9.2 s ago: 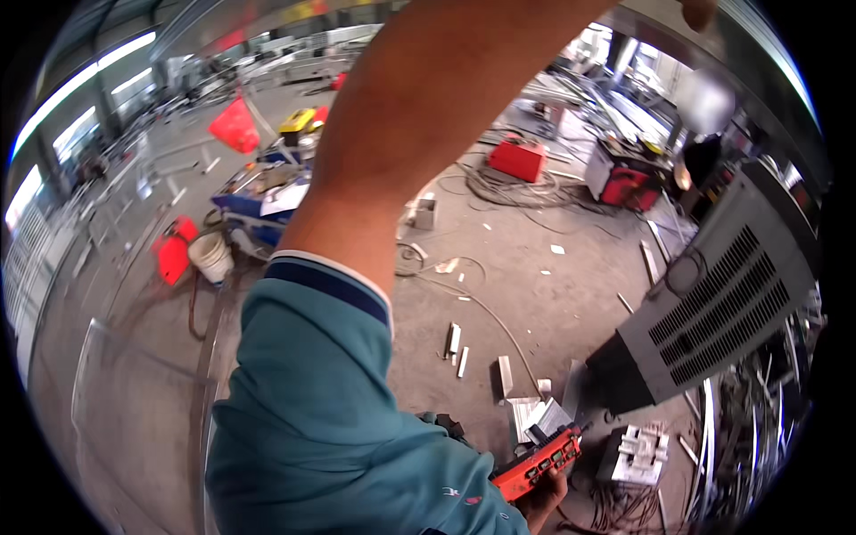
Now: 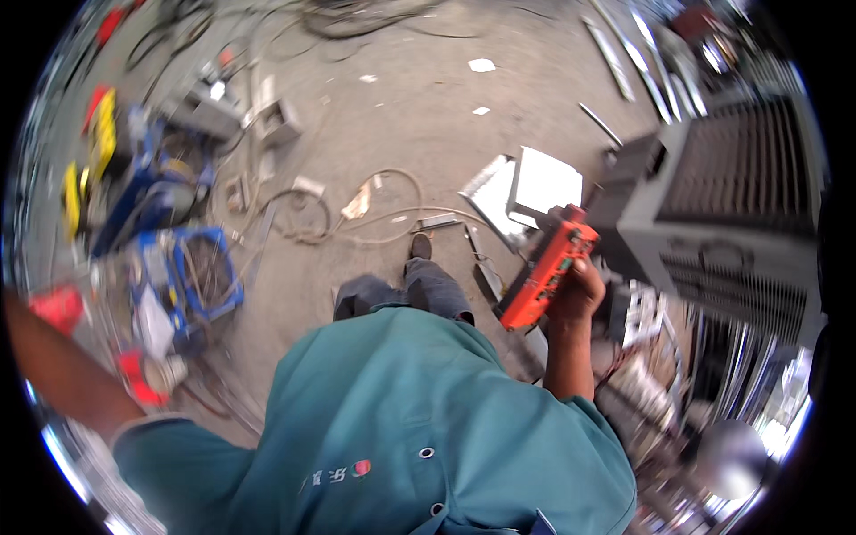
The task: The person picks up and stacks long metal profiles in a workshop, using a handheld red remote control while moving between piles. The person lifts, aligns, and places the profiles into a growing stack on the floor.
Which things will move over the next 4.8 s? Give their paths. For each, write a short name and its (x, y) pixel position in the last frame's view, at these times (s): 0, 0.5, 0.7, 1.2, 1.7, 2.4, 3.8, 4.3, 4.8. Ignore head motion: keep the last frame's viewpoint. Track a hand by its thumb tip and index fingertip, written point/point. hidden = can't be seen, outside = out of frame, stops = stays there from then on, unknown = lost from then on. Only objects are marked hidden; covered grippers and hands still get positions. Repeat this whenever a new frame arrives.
red remote control: (548, 272) (441, 397) (433, 414) (493, 442) (512, 455) (511, 415) (486, 443) (496, 470) (516, 499)
strapped bundle of long metal profiles: hidden hidden hidden hidden (790, 177) (475, 75) (546, 96) (599, 57) (600, 35)
stack of small metal plates: (528, 194) (450, 340) (441, 362) (511, 400) (523, 414) (505, 370) (491, 402) (498, 433) (524, 463)
right hand: (582, 265)/(560, 220) (468, 392)/(453, 360) (457, 411)/(444, 379) (517, 444)/(510, 409) (535, 458)/(533, 427) (533, 421)/(532, 388) (510, 444)/(501, 411) (521, 474)/(507, 432) (546, 502)/(527, 460)

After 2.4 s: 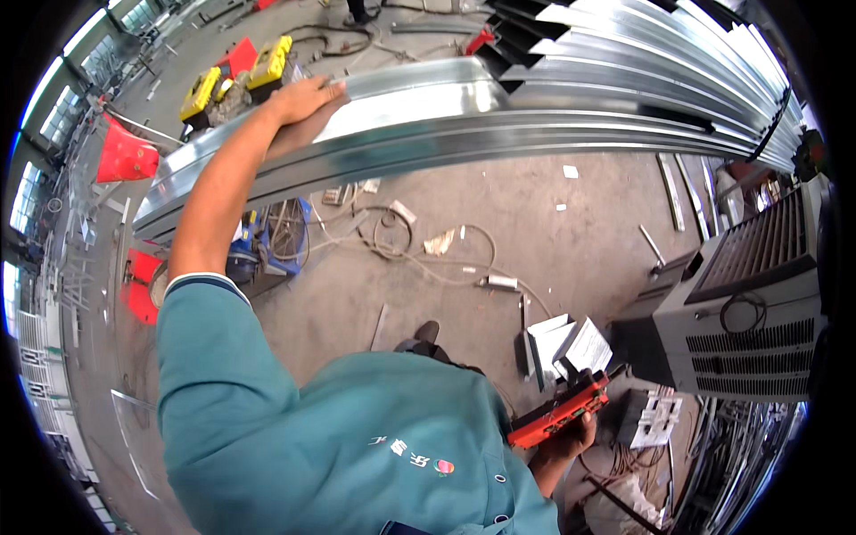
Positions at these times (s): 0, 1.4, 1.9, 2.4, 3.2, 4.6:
red remote control: (559, 411) (541, 407) (561, 420) (602, 432) (671, 450) outside
strapped bundle of long metal profiles: (588, 87) (645, 107) (686, 79) (696, 65) (681, 35) (624, 66)
stack of small metal plates: (567, 349) (565, 341) (583, 342) (627, 335) (685, 325) (624, 310)
left hand: (341, 88)/(323, 77) (358, 260)/(372, 182) (356, 293)/(375, 217) (362, 316)/(377, 244) (372, 320)/(377, 254) (342, 275)/(323, 257)
right hand: (586, 417)/(587, 383) (571, 409)/(566, 370) (595, 422)/(582, 368) (643, 432)/(618, 370) (718, 433)/(679, 372) unknown

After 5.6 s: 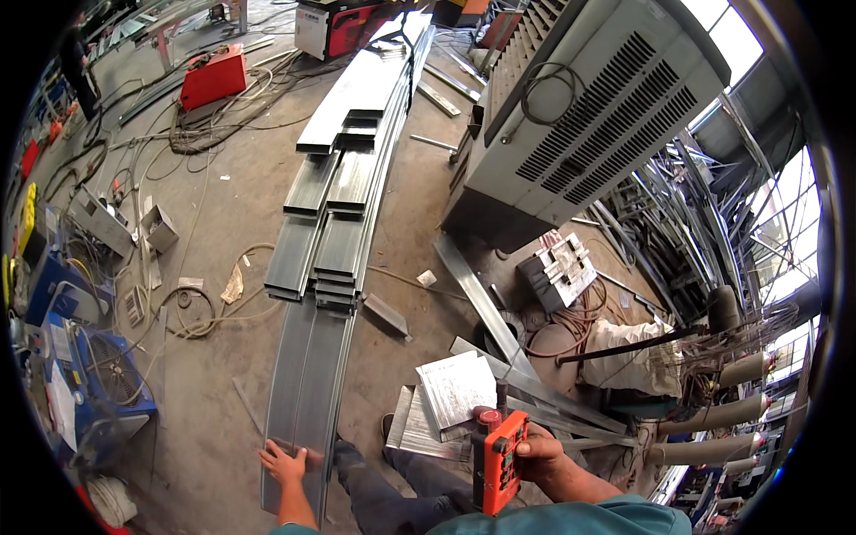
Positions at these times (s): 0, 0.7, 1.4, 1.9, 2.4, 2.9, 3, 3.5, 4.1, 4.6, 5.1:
red remote control: (499, 461) (445, 422) (479, 440) (520, 451) (541, 501) (591, 529) (592, 533) (585, 519) (555, 455) (547, 427) (544, 418)
strapped bundle of long metal profiles: (350, 167) (336, 200) (308, 224) (342, 200) (376, 182) stops
stack of small metal plates: (445, 400) (383, 369) (476, 381) (555, 391) (594, 452) (654, 491) (651, 494) (583, 496) (422, 302) (405, 233) (389, 222)
left hand: (305, 452)/(266, 442) (335, 440)/(305, 415) (321, 437)/(297, 411) (334, 421)/(322, 401) (520, 410)/(511, 412) (608, 488)/(587, 455) (606, 486)/(584, 462) (549, 480)/(537, 464) (390, 291)/(386, 285) (384, 236)/(359, 242) (372, 229)/(342, 236)
right hand: (523, 448)/(482, 423) (464, 412)/(424, 393) (484, 440)/(460, 416) (528, 448)/(507, 420) (552, 499)/(539, 468) outside/(594, 504) outside/(597, 510) (596, 518)/(582, 496) (573, 445)/(561, 430) (564, 414)/(549, 400) (560, 408)/(544, 394)

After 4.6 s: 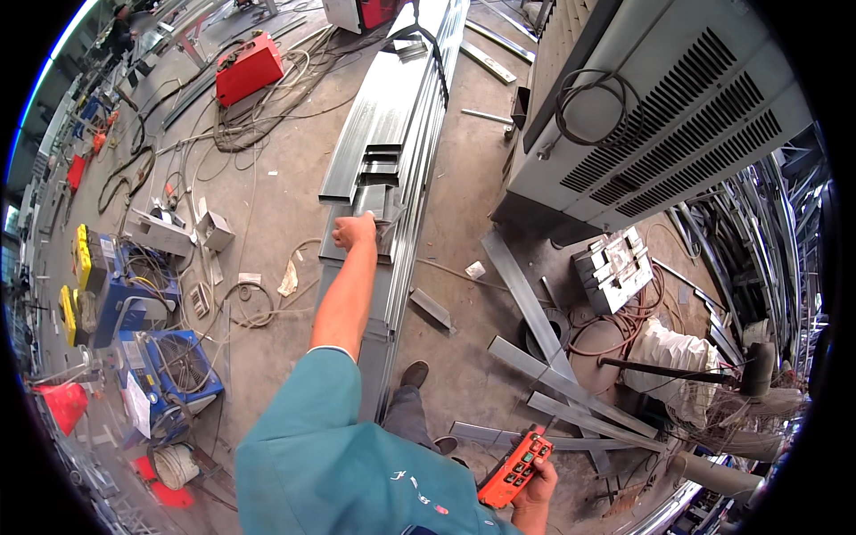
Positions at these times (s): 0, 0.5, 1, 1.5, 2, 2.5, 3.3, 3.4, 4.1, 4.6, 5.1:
red remote control: (516, 469) (513, 459) (514, 464) (492, 513) outside outside (253, 504) (256, 499) (240, 418) (242, 363) (208, 322)
stack of small metal plates: (376, 214) (359, 202) (322, 243) stops
left hand: (366, 216)/(339, 225) (349, 211)/(323, 219) (360, 397)/(340, 388) (439, 534)/outside outside outside outside/(251, 533) (232, 518)/(230, 514) (172, 379)/(172, 368) (139, 287)/(138, 280) (140, 254)/(132, 244)
right hand: (541, 459)/(531, 434) (536, 452)/(524, 427) (532, 453)/(516, 437) (494, 509)/(470, 496) outside outside (245, 494)/(242, 489) (251, 491)/(247, 481) (243, 408)/(242, 394) (246, 352)/(249, 339) (211, 310)/(223, 304)

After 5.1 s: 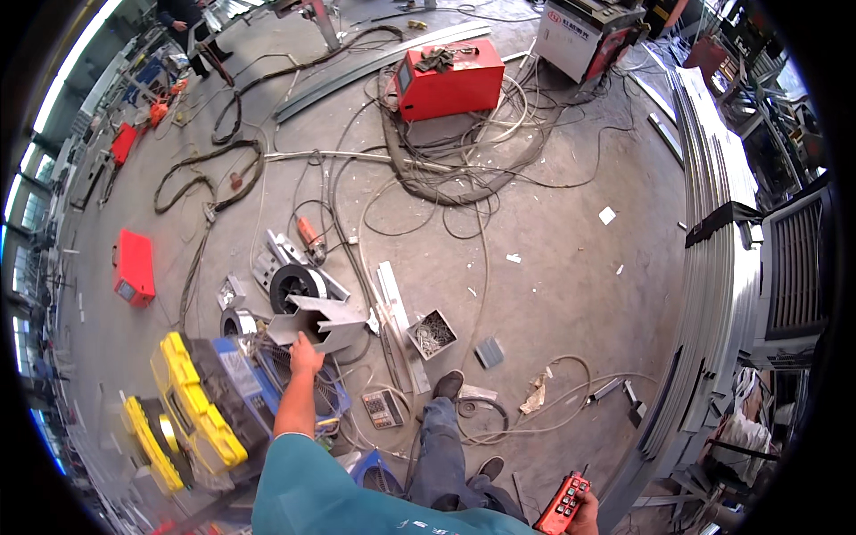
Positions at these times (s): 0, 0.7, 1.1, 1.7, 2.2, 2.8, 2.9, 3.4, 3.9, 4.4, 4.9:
red remote control: (563, 504) (531, 488) (523, 503) (516, 526) (501, 521) (511, 514) (514, 514) outside outside outside outside
strapped bundle of long metal profiles: (709, 308) (709, 308) (709, 308) (709, 308) (709, 308) (709, 308) (709, 308) (709, 308) (709, 308) (709, 308) (653, 440)
short notched metal tube: (321, 325) (336, 340) (388, 395) (592, 363) (599, 344) stops
left hand: (323, 356)/(299, 333) (303, 350)/(302, 344) (341, 407)/(338, 389) (568, 369)/(567, 358) (579, 349)/(577, 342) (524, 372)/(518, 362) (486, 389)/(476, 379) (469, 469)/(464, 461) outside outside outside
right hand: (578, 496)/(575, 482) (545, 475)/(534, 468) (538, 492)/(528, 483) (529, 523)/(521, 513) (510, 517)/(502, 506) (522, 513)/(512, 504) (527, 512)/(519, 503) outside outside outside outside

